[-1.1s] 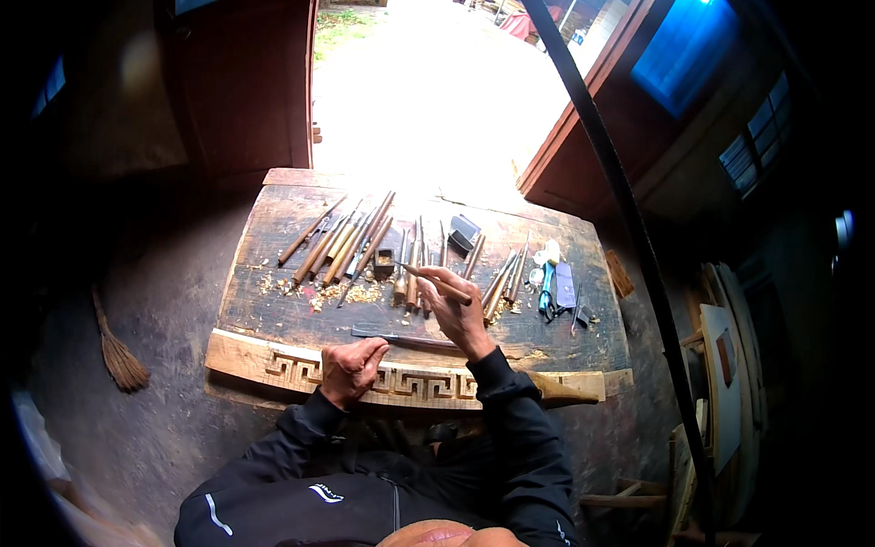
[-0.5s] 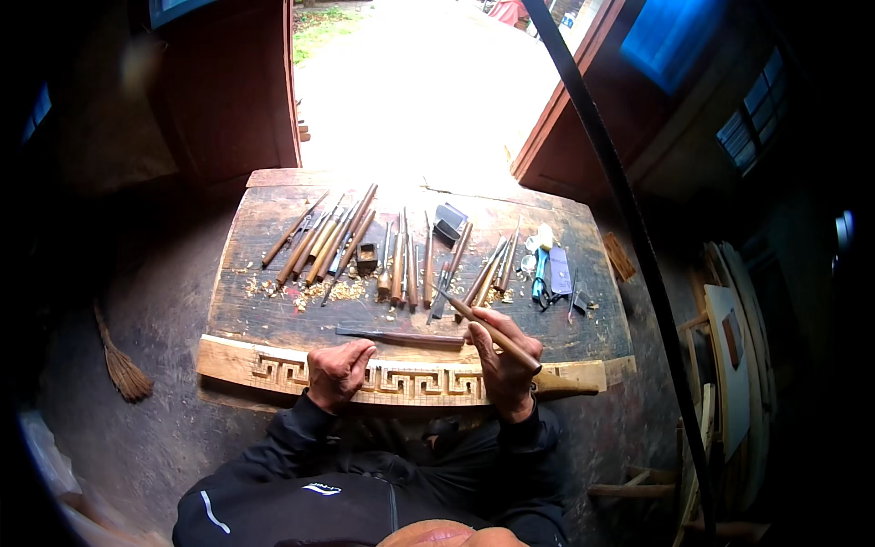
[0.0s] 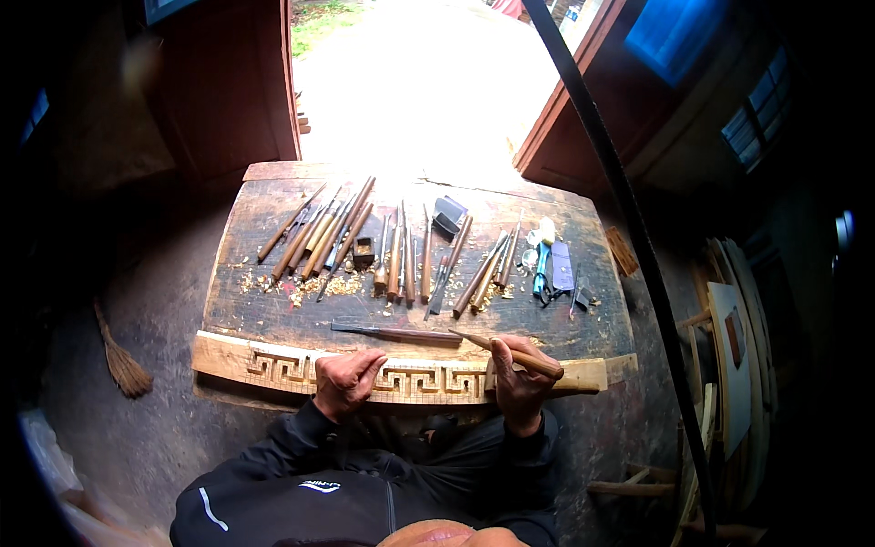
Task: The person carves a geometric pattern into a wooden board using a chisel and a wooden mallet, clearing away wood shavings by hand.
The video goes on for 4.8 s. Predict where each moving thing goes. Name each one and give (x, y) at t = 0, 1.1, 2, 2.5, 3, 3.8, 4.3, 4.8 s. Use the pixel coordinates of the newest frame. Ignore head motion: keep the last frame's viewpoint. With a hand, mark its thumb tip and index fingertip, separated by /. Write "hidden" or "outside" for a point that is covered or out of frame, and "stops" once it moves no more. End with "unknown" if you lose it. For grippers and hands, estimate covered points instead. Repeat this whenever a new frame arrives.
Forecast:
chisel with light brown handle: (509, 353) (544, 362) (538, 364) (507, 352) (420, 341) (393, 321) stops
chisel with dark brown handle: (398, 334) (398, 334) (398, 334) (398, 334) (398, 334) (397, 337) (309, 202) (342, 207)
left hand: (382, 359)/(380, 354) (395, 363)/(399, 347) (407, 377)/(411, 365) (411, 384)/(417, 369) (379, 336)/(383, 317) (374, 342)/(378, 328) (334, 222)/(335, 207) (356, 226)/(359, 219)
right hand: (492, 340)/(494, 341) (571, 344)/(534, 328) (576, 356)/(521, 349) (522, 339)/(482, 337) (433, 363)/(439, 340) (448, 356)/(453, 350) (470, 342)/(469, 342) (467, 345)/(466, 343)

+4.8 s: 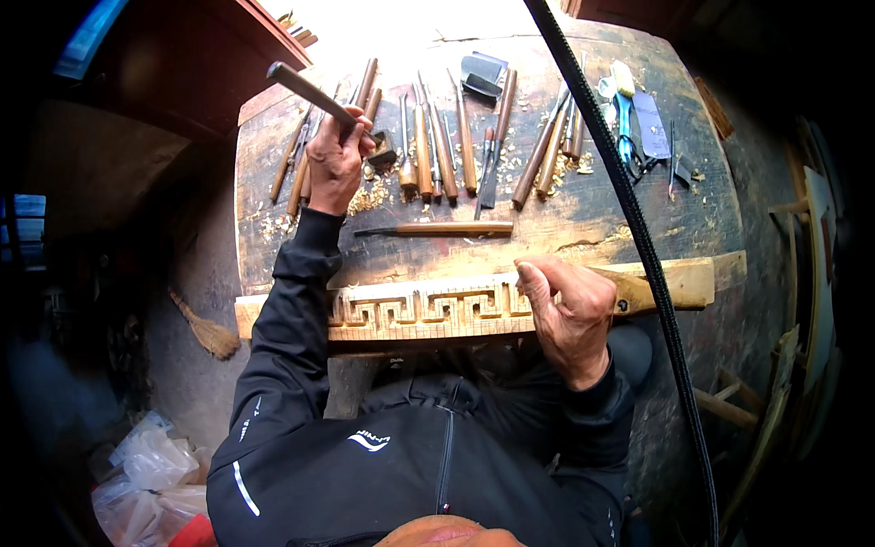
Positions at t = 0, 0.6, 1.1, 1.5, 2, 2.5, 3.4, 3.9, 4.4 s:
chisel with dark brown handle: (332, 108) (619, 337) (566, 383) (543, 373) (537, 369) (534, 361) (558, 360) (549, 361) (549, 361)
left hand: (360, 122)/(361, 113) (521, 322)/(540, 283) (510, 388)/(523, 322) (500, 402)/(520, 320) (504, 399)/(513, 308) (499, 394)/(519, 314) (506, 403)/(521, 309) (503, 397)/(517, 312) (505, 394)/(516, 311)
right hand: (524, 260)/(524, 256) (615, 392)/(585, 313) (562, 419)/(540, 383) (541, 400)/(524, 384) (510, 374)/(512, 375) (538, 349)/(512, 361) (590, 352)/(542, 368) (562, 345)/(532, 369) (552, 345)/(529, 369)

